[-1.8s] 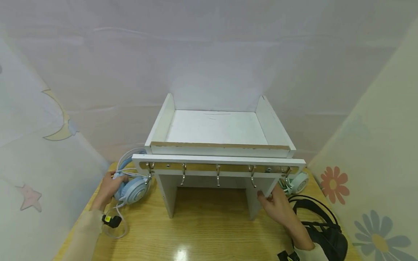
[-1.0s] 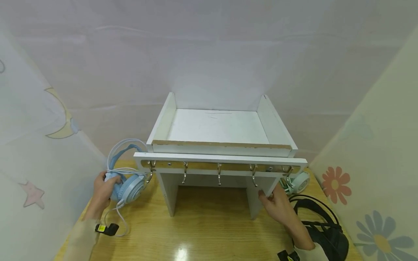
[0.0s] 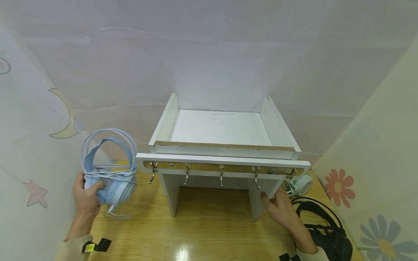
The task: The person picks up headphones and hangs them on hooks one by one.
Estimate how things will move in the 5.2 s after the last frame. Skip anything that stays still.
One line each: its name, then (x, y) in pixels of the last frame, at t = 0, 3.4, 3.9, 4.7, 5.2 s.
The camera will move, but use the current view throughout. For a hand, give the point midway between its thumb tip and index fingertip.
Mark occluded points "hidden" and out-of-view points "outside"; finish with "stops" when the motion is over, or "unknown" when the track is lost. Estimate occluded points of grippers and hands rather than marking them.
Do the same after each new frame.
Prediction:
light blue headphones: (110, 174) hidden (122, 207) (134, 209) (140, 209)

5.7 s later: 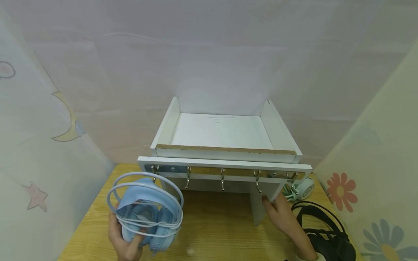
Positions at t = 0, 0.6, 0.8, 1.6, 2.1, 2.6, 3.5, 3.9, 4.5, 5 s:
light blue headphones: (147, 212) (153, 214) (154, 214) (155, 215) (155, 215) (154, 217) (155, 218) (155, 219) (157, 216) (158, 214)
left hand: (139, 212) (145, 214) stops

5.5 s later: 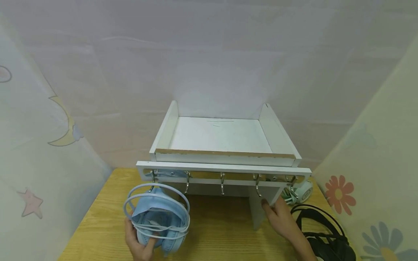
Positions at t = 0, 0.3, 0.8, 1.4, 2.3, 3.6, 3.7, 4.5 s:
left hand: (152, 219) (152, 218) (150, 218) (137, 213) (142, 158) (149, 166) stops
right hand: (267, 193) (267, 193) (268, 194) (268, 194) (267, 194) (268, 192) (269, 192) (277, 198)

